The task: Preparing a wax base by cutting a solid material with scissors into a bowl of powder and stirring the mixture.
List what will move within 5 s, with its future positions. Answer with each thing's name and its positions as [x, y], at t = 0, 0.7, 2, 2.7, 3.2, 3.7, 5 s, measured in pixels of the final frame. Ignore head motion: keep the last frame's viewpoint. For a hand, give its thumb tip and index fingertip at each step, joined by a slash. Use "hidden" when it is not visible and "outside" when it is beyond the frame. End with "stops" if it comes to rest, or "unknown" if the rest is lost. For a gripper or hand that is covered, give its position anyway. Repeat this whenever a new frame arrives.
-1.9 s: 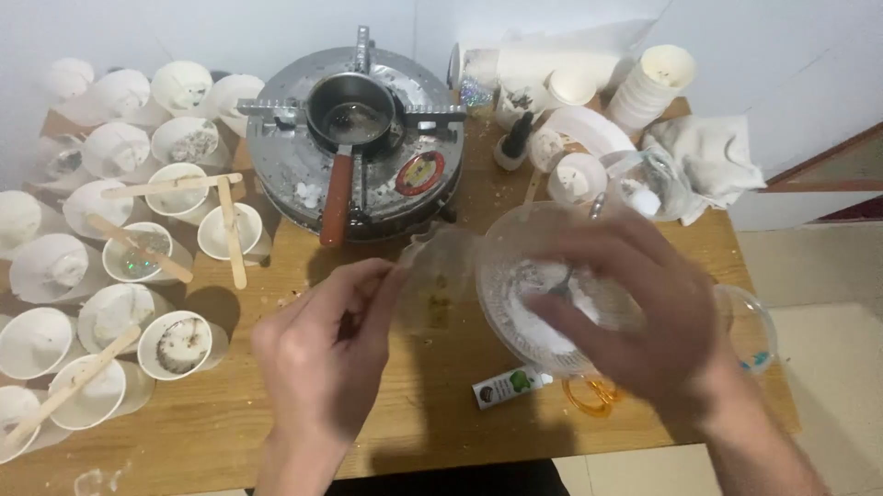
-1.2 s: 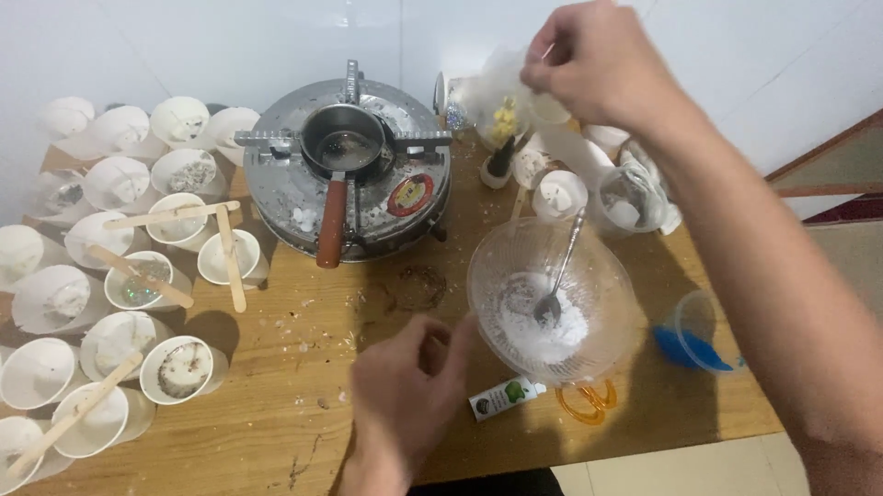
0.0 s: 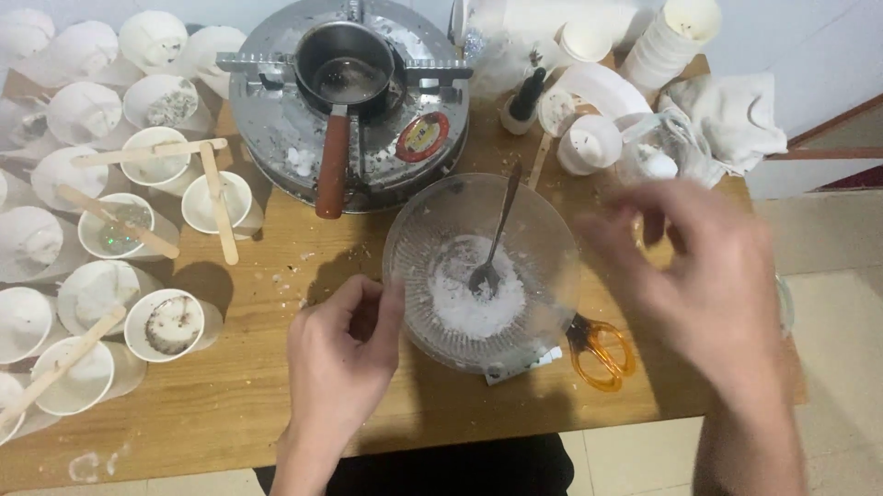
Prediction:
orange-handled scissors: [577, 331] [586, 324] [580, 330] [580, 330] [580, 328] [641, 302] [537, 243]
white wax chunk: [658, 167] [658, 167] [666, 147] [526, 234] [492, 199] [492, 202] hidden
left hand: [399, 283]/[388, 328] [410, 354]/[407, 395] [357, 339]/[356, 356] [538, 259]/[542, 207] [519, 234]/[492, 181] [516, 239]/[490, 185] [352, 303]/[504, 259]
right hand: [592, 225]/[602, 227] [596, 359]/[614, 342] [649, 153]/[686, 104] [522, 237]/[574, 186] [590, 367]/[606, 350] [650, 357]/[668, 338] [586, 279]/[587, 257]

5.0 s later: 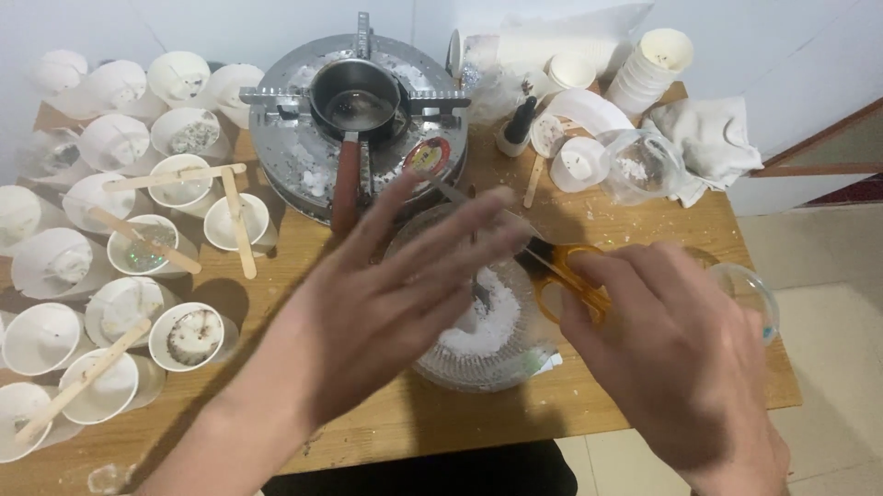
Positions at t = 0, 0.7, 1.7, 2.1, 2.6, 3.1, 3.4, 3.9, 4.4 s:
orange-handled scissors: [534, 254] [615, 285] [540, 221] [564, 240] [568, 233] [564, 201] [600, 203] [553, 255] [611, 375]
white wax chunk: hidden [429, 266] [456, 197] [465, 215] [487, 249] [500, 234] [514, 219] [488, 242] [474, 231]
left hand: [365, 313]/[505, 268] [460, 296]/[441, 250] [485, 215]/[457, 181] [484, 234]/[467, 191] [499, 268]/[490, 226] [518, 257]/[507, 220] [525, 242]/[522, 199] [501, 261]/[487, 225] [488, 257]/[477, 217]
right hand: [579, 286]/[580, 266] [640, 340]/[635, 298] [529, 278]/[559, 194] [534, 252]/[586, 214] [535, 237]/[577, 221] [539, 221]/[569, 228] [553, 233]/[584, 227] [572, 262]/[588, 238] [559, 384]/[596, 381]

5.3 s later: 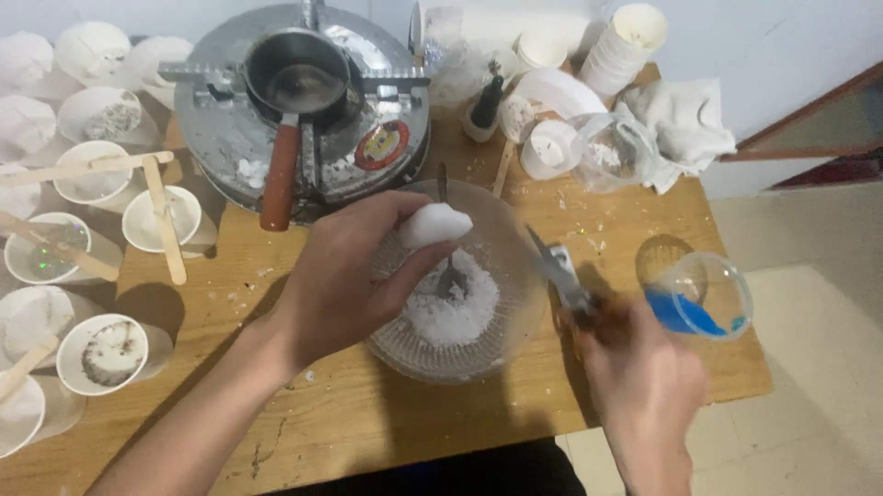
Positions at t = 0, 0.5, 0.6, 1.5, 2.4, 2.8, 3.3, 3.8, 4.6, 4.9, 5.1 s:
orange-handled scissors: [574, 298] [614, 200] [597, 216] [509, 234] [519, 247] [527, 245] [524, 250] [519, 250] [522, 250] [527, 247] [518, 247]
small white tube with green label: [563, 269] [560, 217] stops
left hand: [450, 253]/[442, 210] [456, 257]/[442, 216] [455, 258]/[441, 214] [437, 246]/[421, 197] [445, 253]/[431, 208] stops
right hand: [572, 321]/[600, 312] [570, 217]/[604, 234] [559, 232]/[602, 250] [512, 224]/[555, 223] [537, 233]/[577, 241] [555, 221]/[610, 264] [546, 231]/[588, 253] [502, 255]/[586, 253] [551, 241]/[597, 259] [592, 235]/[606, 257] [495, 264]/[587, 253]

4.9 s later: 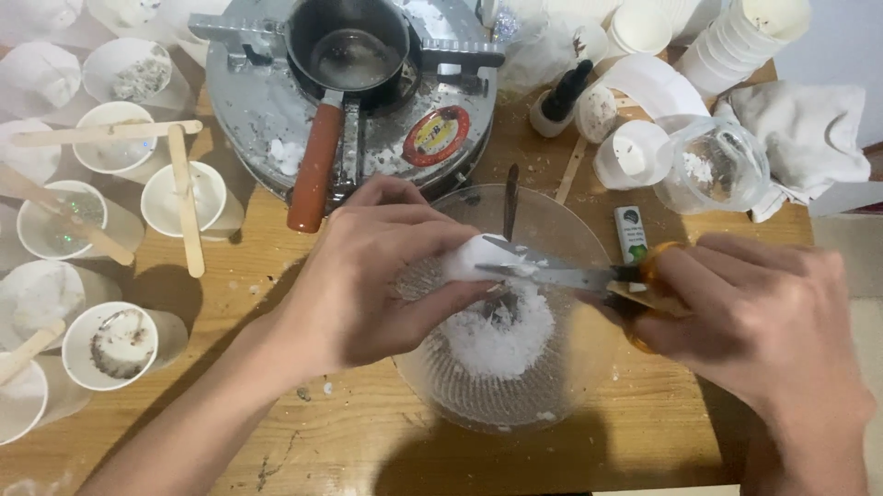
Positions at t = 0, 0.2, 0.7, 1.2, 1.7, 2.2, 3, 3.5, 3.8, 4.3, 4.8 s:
orange-handled scissors: [593, 280] [586, 283] [592, 283] [597, 286] [607, 280] [592, 288] [593, 301] [616, 369] [594, 377] stops
white wax chunk: [481, 260] [489, 262] [488, 262] [488, 265] [483, 262] [489, 270] [486, 274] [503, 311] [502, 324] [494, 314] [491, 318]
left hand: [498, 297]/[486, 240] [498, 300]/[493, 240] [496, 297]/[496, 252] [500, 307]/[500, 254] [502, 303]/[494, 265] [500, 313]/[499, 268] [497, 309]/[489, 254] [519, 337]/[491, 298] [505, 340]/[484, 307] [508, 328]/[483, 296] [495, 331]/[478, 300]
right hand: [680, 279]/[698, 313] [554, 299]/[676, 306] [604, 285]/[668, 297] [664, 282]/[694, 314] [693, 263]/[718, 317] [634, 280]/[687, 317] [619, 292]/[689, 308] [601, 415]/[668, 401] [565, 428]/[665, 428] [590, 426]/[675, 439] [639, 421]/[674, 427]

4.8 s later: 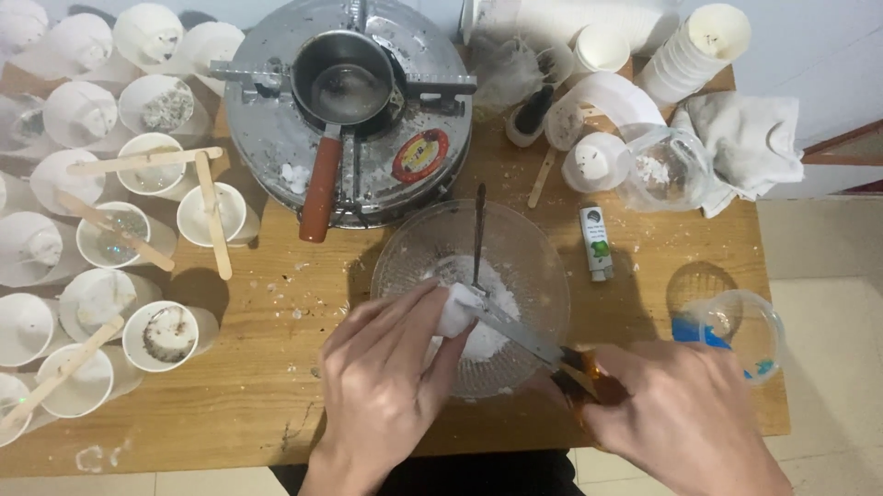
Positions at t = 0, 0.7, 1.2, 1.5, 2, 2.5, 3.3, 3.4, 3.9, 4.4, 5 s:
left hand: [461, 318]/[448, 295] [470, 324]/[457, 304] [470, 331]/[455, 308] [457, 332]/[446, 305] [449, 325]/[438, 298] [452, 331]/[437, 304] [460, 328]/[447, 308] [458, 331]/[447, 306] stops
right hand: [588, 387]/[616, 391] [601, 390]/[631, 387] [605, 386]/[605, 375] [532, 407]/[609, 388] [527, 402]/[613, 387] [541, 399]/[625, 396] [590, 394]/[627, 386] [598, 387]/[624, 382] [574, 382]/[612, 380] [583, 388]/[617, 383] [577, 384]/[624, 380]

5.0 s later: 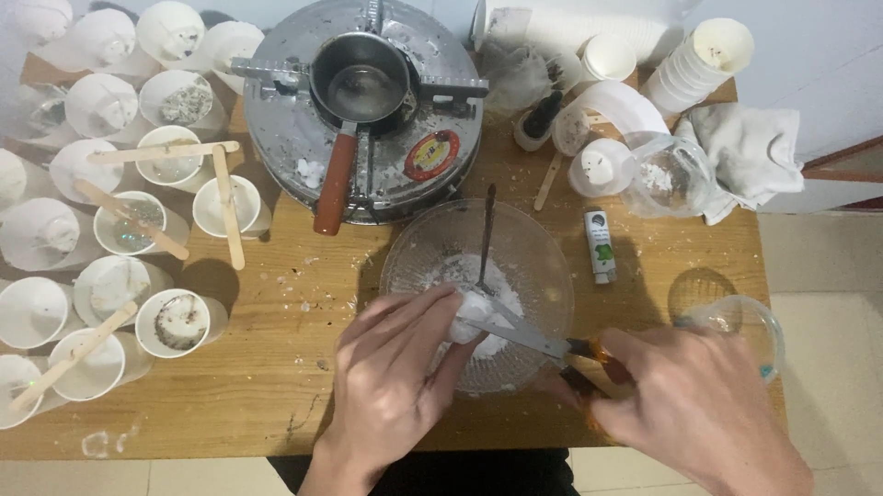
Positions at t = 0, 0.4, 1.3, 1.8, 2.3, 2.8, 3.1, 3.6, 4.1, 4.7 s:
orange-handled scissors: [557, 349] [563, 352] [559, 354] [553, 354] [558, 349] [547, 360] [552, 355] [613, 360] [575, 360] [562, 365]
left hand: [472, 328]/[460, 300] [469, 327]/[458, 303] [470, 323]/[458, 302] [470, 327]/[452, 300] [473, 324]/[454, 301] [471, 328]/[456, 300] [466, 321]/[455, 300] [449, 332]/[460, 315] [498, 391]/[484, 369] [468, 322]/[460, 325]
right hand: [580, 383]/[626, 380] [612, 381]/[629, 377] [596, 385]/[616, 385] [583, 386]/[625, 386] [553, 384]/[632, 390] [538, 398]/[623, 404] [546, 391]/[625, 394] [642, 411]/[638, 437] [593, 401]/[605, 427] [570, 428]/[600, 443]

